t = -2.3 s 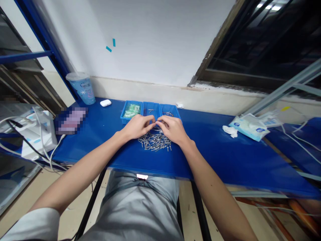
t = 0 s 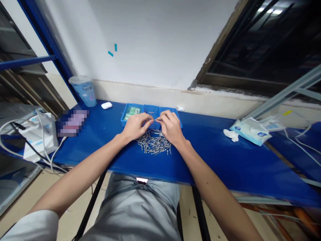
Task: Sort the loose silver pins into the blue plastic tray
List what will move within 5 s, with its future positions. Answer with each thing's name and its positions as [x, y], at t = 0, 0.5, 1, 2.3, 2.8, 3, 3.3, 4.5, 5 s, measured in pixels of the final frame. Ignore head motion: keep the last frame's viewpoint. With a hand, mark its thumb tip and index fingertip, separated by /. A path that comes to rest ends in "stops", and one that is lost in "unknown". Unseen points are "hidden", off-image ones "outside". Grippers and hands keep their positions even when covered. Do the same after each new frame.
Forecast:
silver pin: [154, 120] [179, 105] [175, 107] hidden hidden hidden hidden hidden hidden
silver pin: hidden hidden hidden [157, 121] [159, 119] [166, 113] hidden hidden hidden
left hand: [153, 120]/[153, 122] [154, 126]/[155, 128] [154, 137]/[155, 139] [155, 121]/[153, 125] [155, 119]/[153, 123] [152, 120]/[150, 123] [157, 132]/[161, 129] [142, 153]/[146, 138] [152, 155]/[146, 148]
right hand: [159, 119]/[156, 121] [180, 108]/[178, 108] [173, 110]/[171, 111] [158, 118]/[158, 127] [162, 117]/[159, 120] [169, 113]/[165, 118] [186, 105]/[183, 110] [172, 149]/[176, 149] [160, 151]/[169, 156]

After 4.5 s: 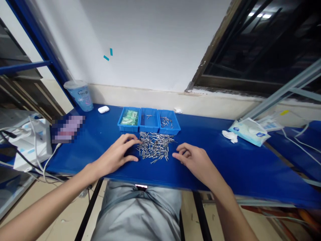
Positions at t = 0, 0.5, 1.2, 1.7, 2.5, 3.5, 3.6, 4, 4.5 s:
silver pin: hidden hidden hidden [154, 138] [151, 119] stops
left hand: [139, 158]/[143, 143] [150, 161]/[144, 153] [149, 159]/[145, 161] [153, 139]/[149, 139] [151, 121]/[151, 122] [150, 122]/[148, 124] [151, 121]/[149, 125] [149, 121]/[149, 126] [149, 122]/[149, 127]
right hand: [171, 153]/[175, 153] [158, 156]/[168, 161] [158, 154]/[168, 163] [158, 140]/[156, 146] [154, 119]/[153, 123] [152, 124]/[149, 122] [153, 123]/[150, 122] [154, 120]/[151, 121] [152, 121]/[152, 124]

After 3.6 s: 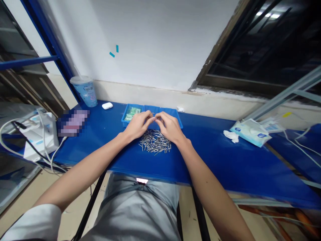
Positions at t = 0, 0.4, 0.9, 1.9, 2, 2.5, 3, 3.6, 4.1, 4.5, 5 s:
silver pin: [155, 118] [155, 116] [154, 117] [154, 119] [153, 119] [154, 120] [154, 119] [154, 119] [160, 112] [162, 112] hidden
left hand: [154, 118]/[152, 121] [152, 118]/[153, 122] [152, 119]/[151, 123] [152, 120]/[151, 124] [152, 120]/[151, 124] [152, 120]/[151, 125] [152, 120]/[151, 125] [152, 120]/[151, 125] [154, 119]/[155, 117] [144, 138]/[146, 140] [144, 137]/[144, 139]
right hand: [156, 119]/[153, 119] [157, 117]/[154, 118] [155, 118]/[155, 120] [156, 119]/[155, 122] [154, 120]/[154, 120] [156, 120]/[154, 121] [154, 120]/[153, 119] [155, 120]/[154, 120] [163, 113]/[160, 113] [162, 113]/[161, 113] [157, 116]/[155, 117]

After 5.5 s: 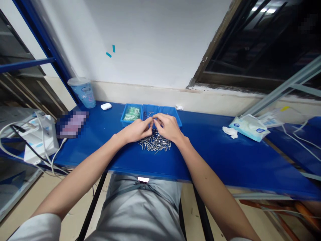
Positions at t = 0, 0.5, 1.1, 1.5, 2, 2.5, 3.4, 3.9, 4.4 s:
left hand: [151, 129]/[152, 129] [150, 122]/[150, 122] [149, 119]/[147, 126] [149, 121]/[148, 126] [150, 123]/[149, 128] stops
right hand: [155, 121]/[151, 121] [151, 123]/[150, 125] [150, 117]/[151, 121] [154, 120]/[151, 121] [154, 122]/[152, 122] [154, 121]/[154, 125] [154, 123]/[153, 124] stops

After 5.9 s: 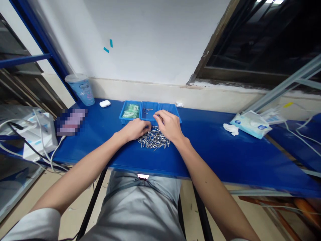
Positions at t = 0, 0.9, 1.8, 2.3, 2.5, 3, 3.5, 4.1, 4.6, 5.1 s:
left hand: [148, 129]/[149, 131] [149, 129]/[148, 129] [151, 119]/[150, 118] [150, 117]/[151, 118] [150, 118]/[152, 120] stops

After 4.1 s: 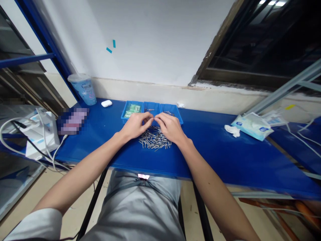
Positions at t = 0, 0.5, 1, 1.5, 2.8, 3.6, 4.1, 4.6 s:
left hand: [153, 120]/[153, 121] [153, 118]/[153, 121] [153, 118]/[153, 121] [152, 117]/[152, 119] [150, 131]/[151, 133] [153, 121]/[153, 122] [152, 125]/[154, 124] [154, 122]/[152, 123]
right hand: [155, 119]/[153, 122] [155, 119]/[153, 117] [157, 117]/[156, 120] [159, 116]/[158, 119] [165, 112]/[164, 117] [157, 121]/[155, 123] [155, 122]/[154, 124] [156, 119]/[156, 122]

